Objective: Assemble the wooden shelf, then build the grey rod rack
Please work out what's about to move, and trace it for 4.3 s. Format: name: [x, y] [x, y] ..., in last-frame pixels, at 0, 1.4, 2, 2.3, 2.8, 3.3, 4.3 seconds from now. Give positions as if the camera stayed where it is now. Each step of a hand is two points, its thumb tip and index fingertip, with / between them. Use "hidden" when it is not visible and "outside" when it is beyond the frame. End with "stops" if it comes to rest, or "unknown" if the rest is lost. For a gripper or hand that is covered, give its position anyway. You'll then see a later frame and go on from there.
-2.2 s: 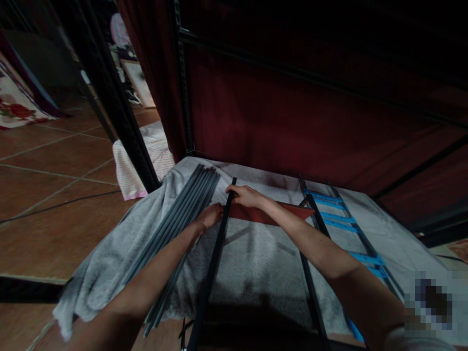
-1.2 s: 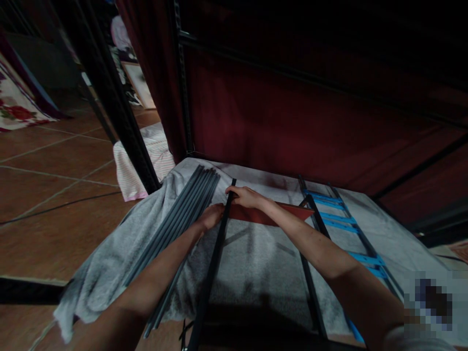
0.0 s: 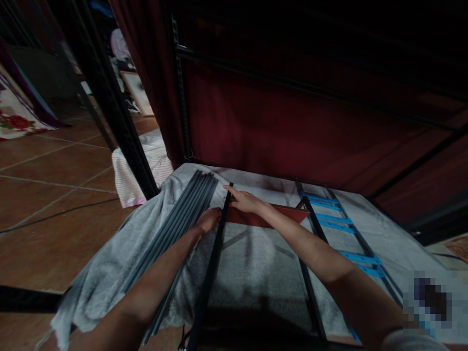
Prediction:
wooden shelf with black metal frame: [260, 220] [267, 216] stops
left hand: [225, 217]/[226, 220] [230, 196]/[225, 198] stops
right hand: [231, 204]/[224, 187] [243, 202]/[240, 201] [243, 202]/[241, 201] [243, 202]/[240, 201] [243, 202]/[240, 201] [243, 202]/[240, 201] [243, 202]/[240, 195]

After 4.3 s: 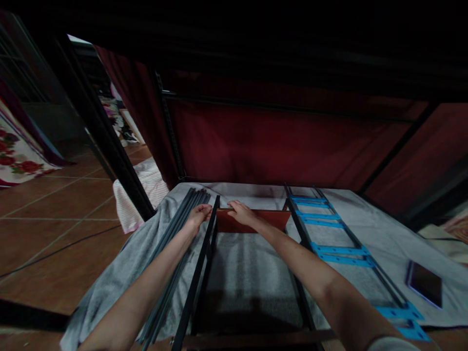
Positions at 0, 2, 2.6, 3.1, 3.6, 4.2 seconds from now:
wooden shelf with black metal frame: [252, 222] [255, 222] [251, 220] [283, 222] [259, 218] [262, 218]
small metal screw: hidden hidden hidden [316, 227] [305, 217] [297, 209]
right hand: [229, 212]/[226, 206] [301, 236]/[297, 236] [340, 252]/[332, 249] [326, 230]/[315, 221] [321, 216]/[317, 218] [302, 214]/[299, 212]

